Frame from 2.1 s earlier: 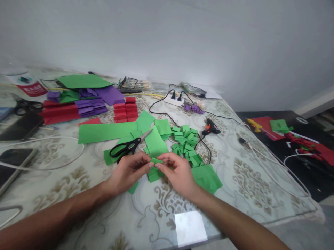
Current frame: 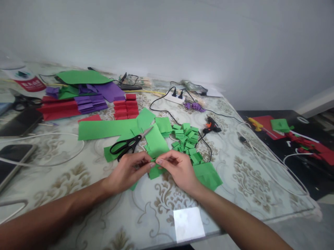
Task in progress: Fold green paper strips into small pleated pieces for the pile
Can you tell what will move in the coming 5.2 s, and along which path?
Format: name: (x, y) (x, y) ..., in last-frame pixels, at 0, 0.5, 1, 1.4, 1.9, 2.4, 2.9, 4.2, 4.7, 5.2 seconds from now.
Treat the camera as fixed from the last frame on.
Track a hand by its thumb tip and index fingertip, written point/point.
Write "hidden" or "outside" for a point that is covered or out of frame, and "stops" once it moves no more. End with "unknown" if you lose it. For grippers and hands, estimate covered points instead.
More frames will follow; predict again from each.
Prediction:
right hand: (155, 160)/(158, 161) (155, 160)/(156, 162) (155, 161)/(156, 162) (155, 162)/(158, 154) (155, 164)/(157, 157) (154, 164)/(157, 156) (153, 166)/(154, 164) (153, 164)/(156, 165) (156, 161)/(161, 166) (156, 160)/(160, 164)

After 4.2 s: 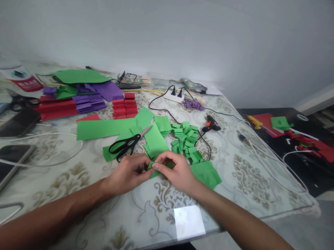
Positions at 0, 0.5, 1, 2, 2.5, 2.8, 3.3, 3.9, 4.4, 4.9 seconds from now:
small folded green paper piece: (153, 165) (153, 159) (154, 158) (154, 161) (154, 159) (155, 159) (157, 158) (157, 159) (152, 160) (152, 159)
left hand: (153, 167)/(147, 172) (153, 162)/(149, 166) (152, 161)/(149, 164) (151, 163)/(148, 165) (151, 160)/(147, 164) (151, 159)/(147, 162) (151, 160)/(148, 164) (151, 161)/(148, 166) stops
right hand: (152, 163)/(155, 164) (155, 160)/(160, 165) (155, 159)/(159, 163) (156, 165)/(160, 168) (158, 162)/(160, 165) (159, 160)/(162, 163) (156, 161)/(158, 162) (154, 163)/(157, 164) (152, 164)/(159, 168) (152, 164)/(159, 167)

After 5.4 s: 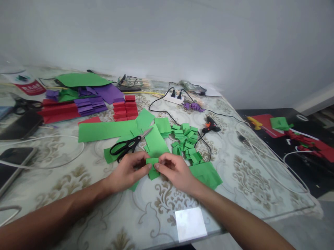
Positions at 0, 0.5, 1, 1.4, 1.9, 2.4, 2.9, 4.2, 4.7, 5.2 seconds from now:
small folded green paper piece: (152, 162) (154, 161) (155, 160) (156, 161) (177, 140) (192, 131) (186, 128) (186, 129) (184, 130) (186, 127)
right hand: (154, 165)/(160, 168) (156, 162)/(161, 165) (157, 161)/(162, 162) (158, 160)/(162, 163) (180, 137)/(179, 134) (200, 130)/(192, 128) (194, 136)/(186, 132) (189, 132)/(185, 127) (188, 132)/(188, 132) (186, 134)/(185, 134)

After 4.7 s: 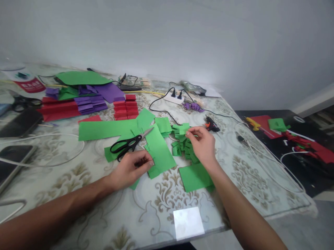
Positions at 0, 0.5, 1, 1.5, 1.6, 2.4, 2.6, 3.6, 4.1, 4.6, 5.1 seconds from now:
long green paper strip: (159, 151) (159, 151) (159, 151) (157, 149) (158, 150) (152, 152) (153, 156) (149, 183) (142, 207) (143, 211) (146, 213)
left hand: (152, 162)/(149, 168) (153, 162)/(150, 167) (152, 163)/(154, 166) (152, 165)/(158, 163) (152, 165)/(158, 162) (145, 152)/(147, 147) (148, 155)/(145, 154) (148, 154)/(140, 168) (149, 165)/(153, 168) (146, 183)/(158, 164) (147, 182)/(155, 169)
right hand: (188, 132)/(188, 132) (186, 134)/(185, 133) (166, 152)/(163, 149) (163, 153)/(162, 153) (165, 151)/(163, 154) (159, 168)/(162, 162) (160, 162)/(159, 159) (152, 177)/(157, 171) (149, 190)/(155, 180) (150, 194)/(157, 191) (150, 202)/(152, 196)

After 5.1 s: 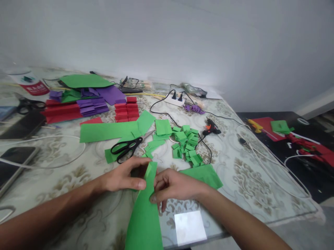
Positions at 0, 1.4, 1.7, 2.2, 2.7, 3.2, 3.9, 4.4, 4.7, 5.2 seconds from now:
long green paper strip: (145, 217) (118, 210) (118, 210) (119, 212) (119, 212) (119, 203) (119, 202) (122, 197) stops
left hand: (146, 185)/(155, 172) (155, 178)/(141, 184) (156, 178)/(141, 183) (158, 179)/(142, 183) (156, 175)/(145, 178) (159, 169)/(150, 172) (160, 167)/(150, 176) (158, 163)/(152, 173) stops
right hand: (149, 206)/(152, 200) (152, 174)/(158, 173) (155, 179)/(157, 174) (153, 179)/(155, 177) (153, 173)/(158, 167) (156, 167)/(158, 162) (156, 169)/(159, 162) (159, 160)/(160, 168) (156, 169)/(159, 171) (157, 167)/(160, 170)

